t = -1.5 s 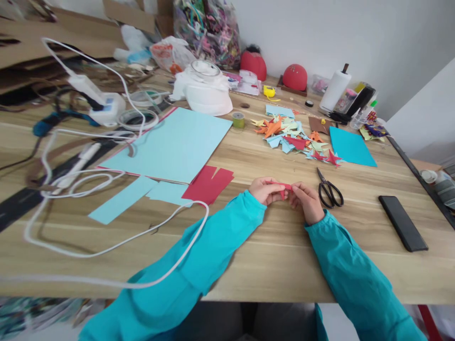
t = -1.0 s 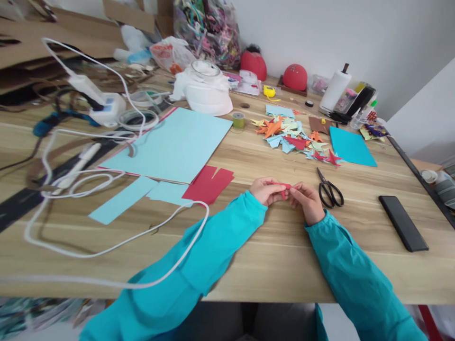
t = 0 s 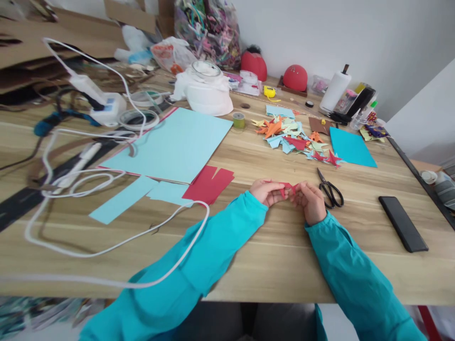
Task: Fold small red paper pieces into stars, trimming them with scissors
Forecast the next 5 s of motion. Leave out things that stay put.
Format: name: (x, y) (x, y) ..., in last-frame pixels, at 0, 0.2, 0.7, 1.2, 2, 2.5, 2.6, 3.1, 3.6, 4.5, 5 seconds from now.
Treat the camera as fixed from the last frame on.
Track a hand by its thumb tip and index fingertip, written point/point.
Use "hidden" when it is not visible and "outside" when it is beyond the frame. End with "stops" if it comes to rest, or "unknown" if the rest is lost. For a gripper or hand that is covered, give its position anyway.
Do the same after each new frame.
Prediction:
small red paper star: (288, 189) (287, 187) (284, 189) (289, 186) (287, 185) (286, 182) (286, 182) (284, 180) (284, 179) (290, 186) (290, 188)
left hand: (285, 187)/(287, 185) (281, 185)/(284, 183) (282, 188)/(284, 181) (289, 187)/(286, 184) (287, 185)/(284, 183) (287, 183)/(283, 180) (287, 183)/(283, 180) (286, 180)/(280, 178) (285, 180)/(280, 177) (287, 188)/(284, 183) (288, 191)/(286, 188)
right hand: (300, 183)/(296, 191) (297, 187)/(299, 187) (290, 191)/(289, 187) (292, 189)/(292, 185) (290, 190)/(290, 190) (291, 189)/(292, 189) (292, 189)/(292, 188) (293, 188)/(291, 186) (292, 188)/(292, 181) (298, 184)/(296, 189) (300, 184)/(298, 189)

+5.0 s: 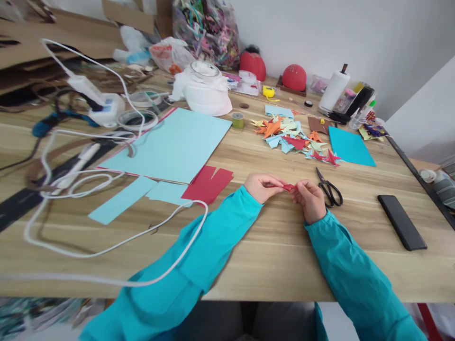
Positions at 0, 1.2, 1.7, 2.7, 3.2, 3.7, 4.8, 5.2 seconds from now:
black scissors: (326, 188) (326, 188) (326, 188) (326, 188) (326, 188) (326, 188) (302, 234) (298, 245)
left hand: (287, 190)/(285, 187) (289, 189)/(285, 182) (289, 189)/(283, 184) (282, 188)/(289, 184) (283, 190)/(289, 187) (285, 192)/(290, 191) (284, 189)/(289, 193) (287, 193)/(292, 198)
right hand: (298, 183)/(297, 188) (293, 187)/(289, 193) (289, 190)/(285, 197) (291, 192)/(287, 187) (291, 194)/(286, 189) (290, 197)/(284, 192) (305, 244)/(296, 224) (305, 247)/(289, 224)

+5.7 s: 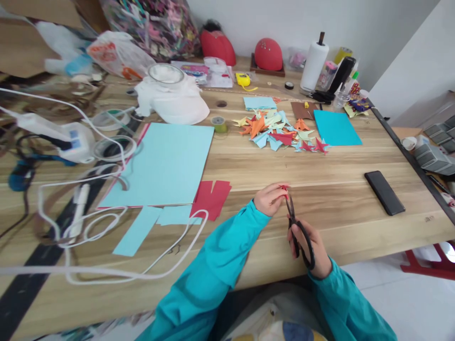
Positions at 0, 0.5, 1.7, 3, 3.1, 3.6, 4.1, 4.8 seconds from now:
right hand: (293, 227)/(285, 219) (293, 228)/(290, 238) (292, 230)/(295, 243) (293, 228)/(295, 244) (295, 227)/(294, 242) (295, 229)/(291, 239) (295, 228)/(294, 244) (295, 227)/(295, 244)

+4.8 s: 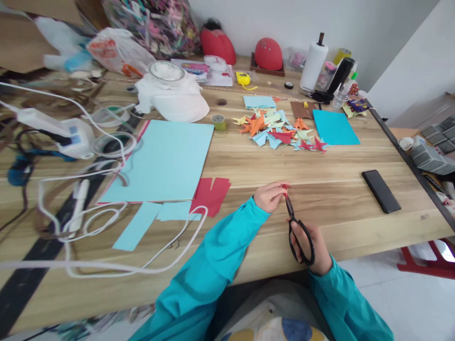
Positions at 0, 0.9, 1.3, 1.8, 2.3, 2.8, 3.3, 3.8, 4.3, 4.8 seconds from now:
black scissors: (296, 229) (296, 229) (297, 230) (300, 233) (308, 231) (304, 236) (301, 232) stops
right hand: (293, 223)/(293, 240) (293, 223)/(293, 242) (293, 223)/(295, 243) (297, 225)/(297, 246) (315, 220)/(294, 216) (312, 225)/(287, 218) (303, 220)/(285, 215) (302, 220)/(286, 218) (297, 222)/(287, 223) (297, 221)/(286, 224)

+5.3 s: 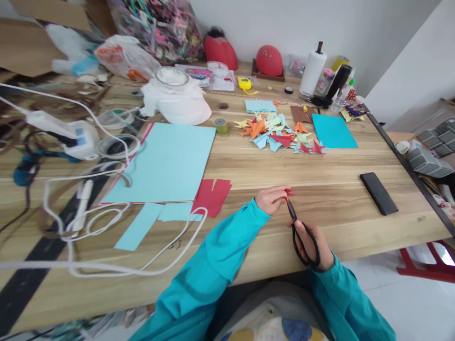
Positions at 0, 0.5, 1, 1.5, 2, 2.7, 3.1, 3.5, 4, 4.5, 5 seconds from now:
small red paper star: (288, 192) (288, 193) (288, 194) (289, 194) (289, 195) (289, 195) (289, 195) (289, 195) (290, 195) (289, 195) (281, 185)
black scissors: (299, 232) (300, 231) (300, 233) (300, 236) (300, 236) (300, 234) (300, 234) (300, 233) (300, 233) (300, 233) (320, 211)
left hand: (286, 197)/(290, 198) (285, 197)/(289, 199) (286, 198)/(290, 199) (285, 198)/(290, 199) (286, 199)/(290, 200) (286, 199)/(291, 200) (286, 199)/(291, 201) (286, 199)/(291, 201) (286, 199)/(291, 201) (286, 199)/(291, 201) (283, 190)/(279, 185)
right hand: (296, 222)/(286, 226) (296, 222)/(286, 226) (297, 222)/(287, 226) (305, 220)/(287, 227) (307, 222)/(287, 228) (300, 220)/(286, 228) (296, 220)/(287, 228) (296, 220)/(287, 229) (296, 220)/(287, 230) (297, 220)/(287, 230) (309, 206)/(317, 203)

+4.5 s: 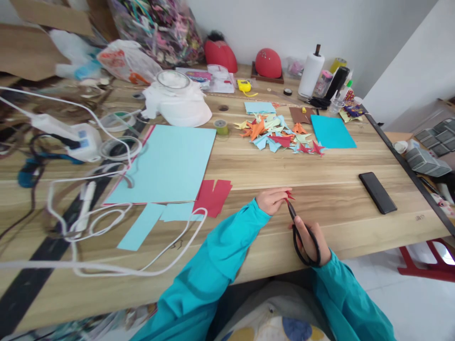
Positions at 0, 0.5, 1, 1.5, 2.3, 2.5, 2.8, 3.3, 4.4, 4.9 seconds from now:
small red paper star: (289, 195) (281, 184) (278, 186) (281, 188) (280, 182) (281, 182) (287, 178) (289, 197) (281, 188) (284, 193)
black scissors: (300, 232) (319, 211) (320, 181) (324, 188) stops
left hand: (286, 199)/(290, 200) (283, 189)/(278, 185) (283, 191)/(274, 187) (288, 191)/(282, 189) (285, 190)/(279, 182) (283, 190)/(280, 183) (276, 187)/(272, 191) (289, 203)/(286, 188) (286, 193)/(285, 186) (287, 195)/(284, 193)
right hand: (296, 219)/(287, 230) (309, 206)/(317, 203) (313, 183)/(313, 180) (287, 187)/(283, 187) (283, 194)/(285, 189) (284, 191)/(284, 188) (295, 182)/(296, 180) (291, 191)/(290, 189) (287, 193)/(287, 191) (287, 195)/(287, 195)

